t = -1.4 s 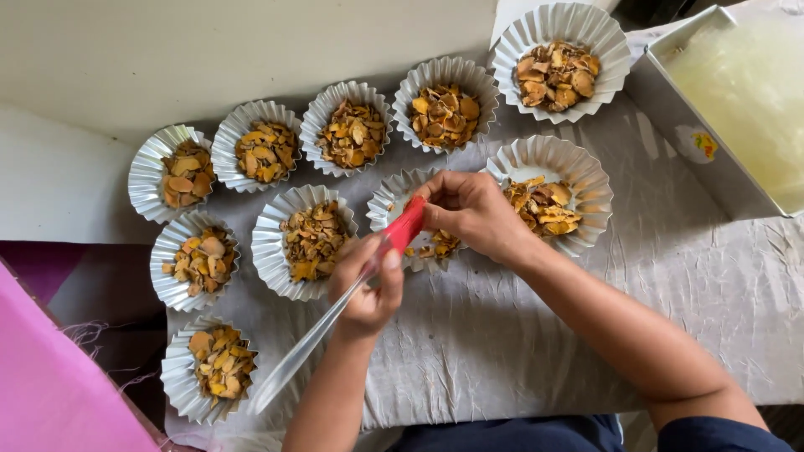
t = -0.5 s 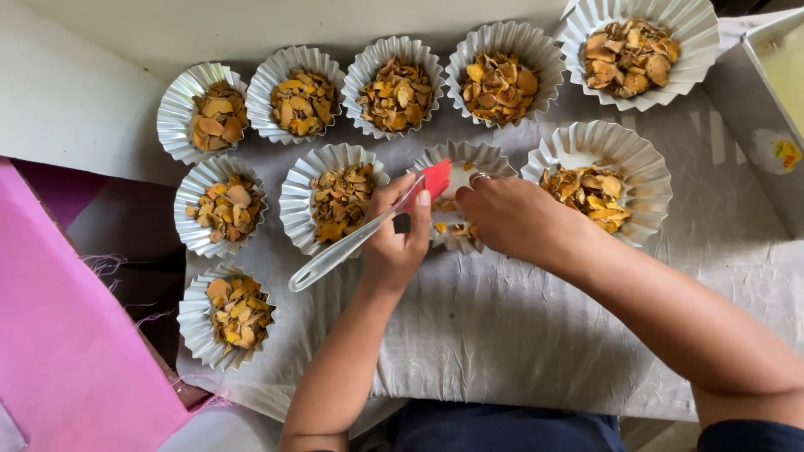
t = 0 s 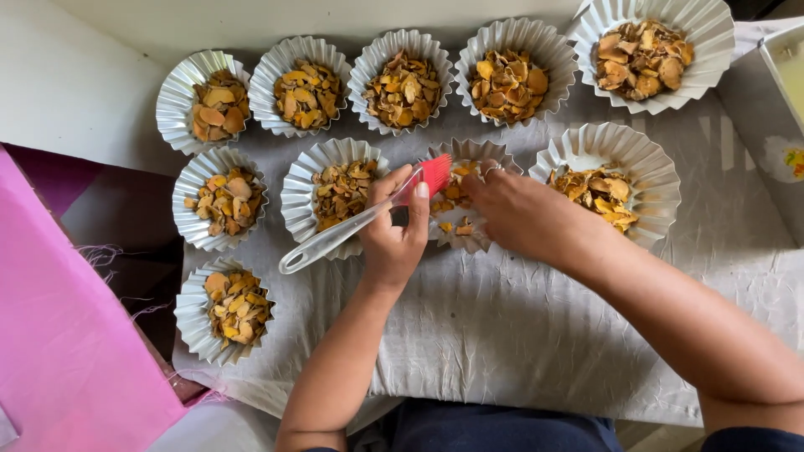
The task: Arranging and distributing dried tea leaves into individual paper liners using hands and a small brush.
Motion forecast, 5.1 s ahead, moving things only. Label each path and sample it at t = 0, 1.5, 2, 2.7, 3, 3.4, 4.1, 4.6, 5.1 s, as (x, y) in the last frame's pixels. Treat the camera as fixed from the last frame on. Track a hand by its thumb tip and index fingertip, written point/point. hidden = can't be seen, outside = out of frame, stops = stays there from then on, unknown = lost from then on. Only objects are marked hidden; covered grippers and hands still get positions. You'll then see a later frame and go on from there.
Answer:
red silicone brush with clear handle: (371, 215) (383, 238) (379, 217) (464, 175) (423, 172) (423, 163) (342, 192) (338, 195) (367, 208)
left hand: (420, 184)/(408, 164) (440, 204)/(429, 183) (438, 202)/(428, 180) (494, 185)/(492, 174) (468, 206)/(466, 194) (459, 196)/(460, 187) (382, 172)/(375, 144) (373, 178)/(367, 153) (411, 189)/(412, 166)
right hand: (490, 223)/(485, 206) (469, 175)/(468, 171) (589, 195)/(586, 184) (530, 240)/(522, 221) (527, 242)/(519, 222) (524, 236)/(518, 224) (436, 207)/(453, 168) (440, 189)/(446, 190) (468, 173)/(465, 159)

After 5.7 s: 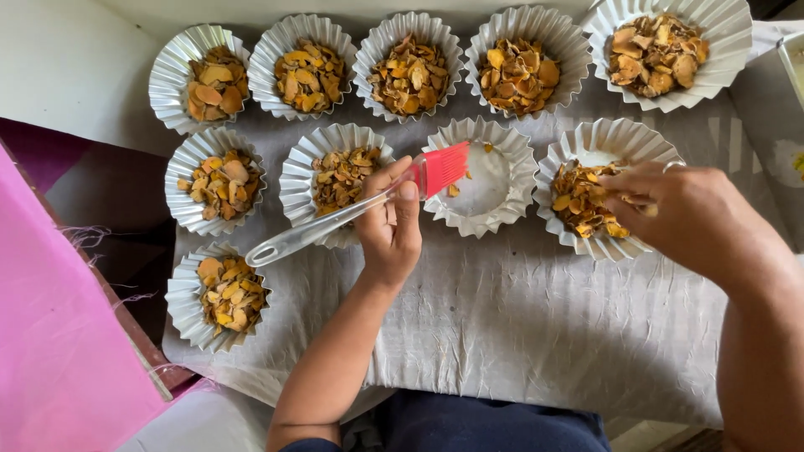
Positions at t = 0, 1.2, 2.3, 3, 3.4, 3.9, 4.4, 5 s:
red silicone brush with clear handle: (362, 206) (367, 214) (384, 217) (371, 212) (362, 206) (351, 201) (348, 202) (358, 210)
left hand: (410, 192)/(408, 164) (408, 193)/(399, 158) (421, 188)/(418, 154) (412, 188)/(405, 153) (403, 185)/(397, 153) (390, 182)/(383, 151) (385, 183)/(380, 153) (402, 191)/(398, 163)
right hand: (611, 205)/(599, 189) (469, 178)/(464, 171) (481, 196)/(479, 175) (482, 185)/(491, 174) (454, 183)/(452, 175) (439, 200)/(450, 190) (439, 184)/(450, 187) (619, 167)/(641, 204)

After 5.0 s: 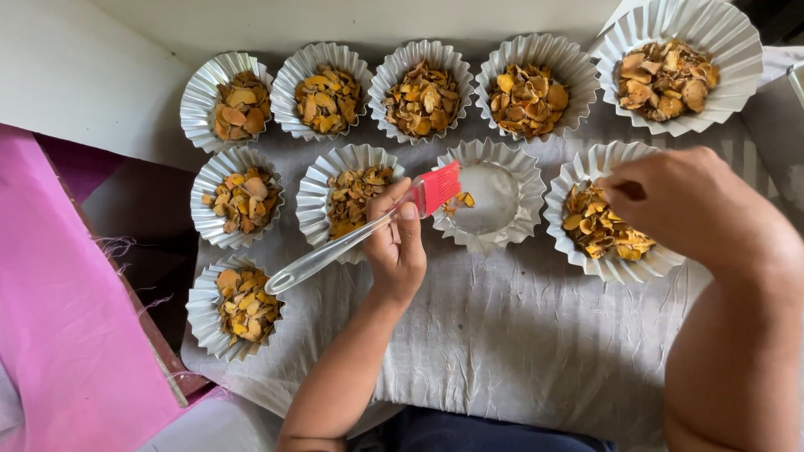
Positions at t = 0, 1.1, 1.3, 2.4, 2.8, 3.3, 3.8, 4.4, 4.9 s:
red silicone brush with clear handle: (368, 229) (368, 223) (368, 223) (372, 229) (382, 231) (392, 232) (392, 233) (385, 260) (339, 268)
left hand: (410, 211)/(407, 184) (408, 201)/(399, 169) (409, 200)/(400, 169) (397, 217)/(401, 184) (403, 220)/(409, 184) (410, 223)/(416, 189) (408, 225)/(412, 195) (403, 248)/(409, 207) (366, 239)/(358, 217)
right hand: (623, 192)/(646, 228) (438, 212)/(450, 203) (433, 204)/(449, 203) (541, 259)/(502, 201) (556, 236)/(513, 172) (543, 242)/(529, 194) (520, 239)/(509, 184) (486, 239)/(469, 198) (471, 219)/(460, 197)

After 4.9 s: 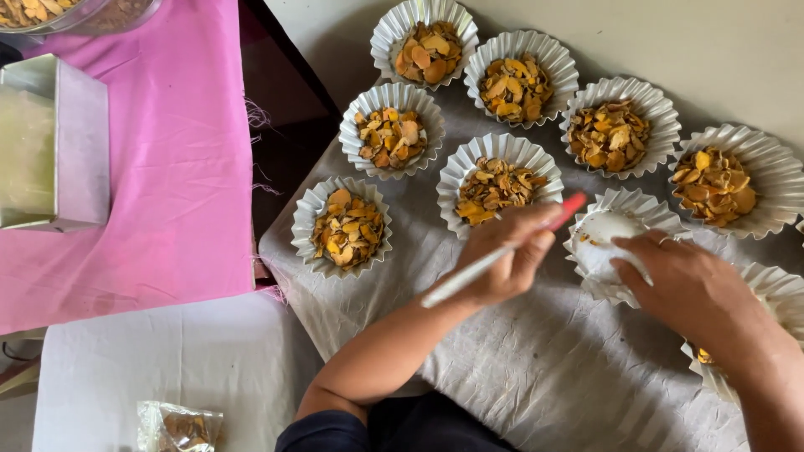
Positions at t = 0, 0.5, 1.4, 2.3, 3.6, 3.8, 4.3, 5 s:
red silicone brush with clear handle: (505, 249) (418, 215) (429, 216) (412, 211) (413, 210) (416, 208) (416, 213) (410, 209)
dried orange slice: hidden hidden hidden hidden hidden hidden (519, 192) (625, 249)
left hand: (548, 237)/(561, 213) (457, 197)/(459, 169) (472, 206)/(471, 176) (457, 200)/(452, 171) (457, 194)/(452, 166) (460, 194)/(456, 167) (462, 193)/(463, 169) (455, 194)/(453, 168)
right hand: (621, 268)/(614, 241) (510, 201)/(520, 174) (580, 245)/(589, 231) (575, 222)/(566, 192) (625, 250)/(630, 232) (560, 219)/(555, 188) (520, 194)/(521, 191) (629, 253)/(641, 257)

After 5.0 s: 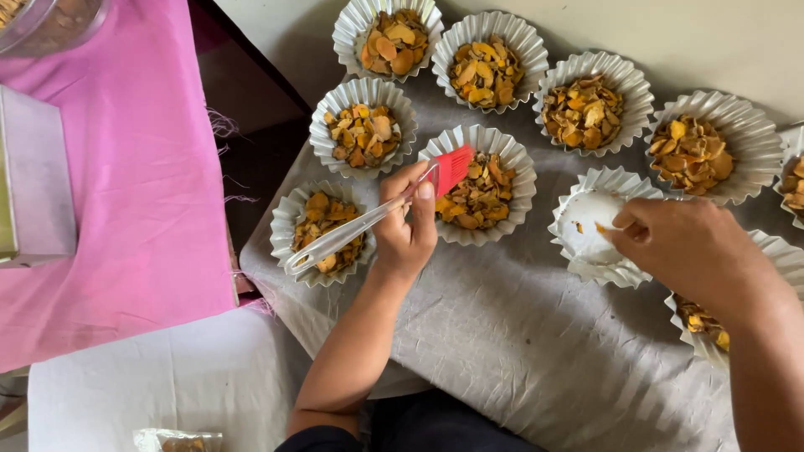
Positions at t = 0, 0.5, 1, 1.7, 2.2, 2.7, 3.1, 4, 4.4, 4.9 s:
dried orange slice: hidden hidden hidden hidden hidden hidden hidden hidden (489, 190) (499, 171)
left hand: (427, 192)/(422, 165) (424, 188)/(421, 162) (440, 192)/(440, 171) (436, 194)/(433, 166) (427, 190)/(424, 164) (426, 184)/(425, 159) (431, 190)/(429, 165) (422, 189)/(415, 163) (414, 183)/(409, 157) (424, 183)/(424, 161)
right hand: (609, 234)/(621, 236) (463, 221)/(471, 213) (505, 180)/(501, 175) (537, 212)/(540, 195) (489, 199)/(489, 185) (598, 224)/(594, 211) (493, 199)/(501, 201) (547, 193)/(544, 173) (474, 191)/(471, 177) (509, 169)/(511, 158)

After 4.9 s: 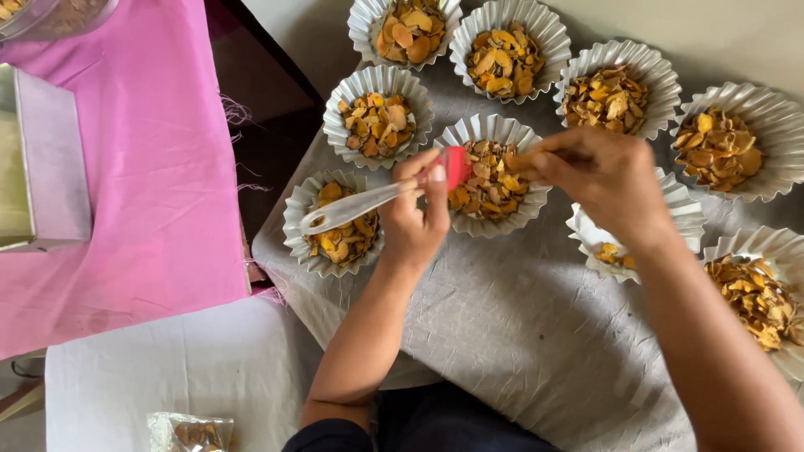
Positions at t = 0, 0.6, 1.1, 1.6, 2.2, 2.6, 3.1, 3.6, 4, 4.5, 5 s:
red silicone brush with clear handle: (391, 192) (370, 188) (397, 210) (396, 190) (394, 190) (437, 202) (393, 197) (391, 199) (387, 199) (384, 197) (404, 213)
dried orange slice: (519, 163) (621, 221) hidden hidden hidden hidden hidden hidden hidden hidden hidden
dried orange slice: hidden hidden hidden hidden hidden hidden hidden hidden (529, 173) (607, 189) hidden
left hand: (441, 174)/(440, 152) (417, 168)/(416, 144) (448, 192)/(444, 168) (443, 175)/(439, 152) (441, 170)/(437, 148) (473, 184)/(472, 160) (439, 176)/(433, 152) (436, 175)/(434, 152) (437, 179)/(436, 155) (431, 170)/(427, 147) (460, 191)/(455, 170)
right hand: (530, 161)/(532, 150) (466, 212)/(451, 191) (498, 171)/(497, 156) (620, 242)/(628, 192) (505, 187)/(511, 178) (521, 164)/(519, 148) (523, 195)/(521, 168) (493, 185)/(482, 174) (539, 179)/(539, 156) (486, 191)/(486, 176) (501, 171)/(501, 161)

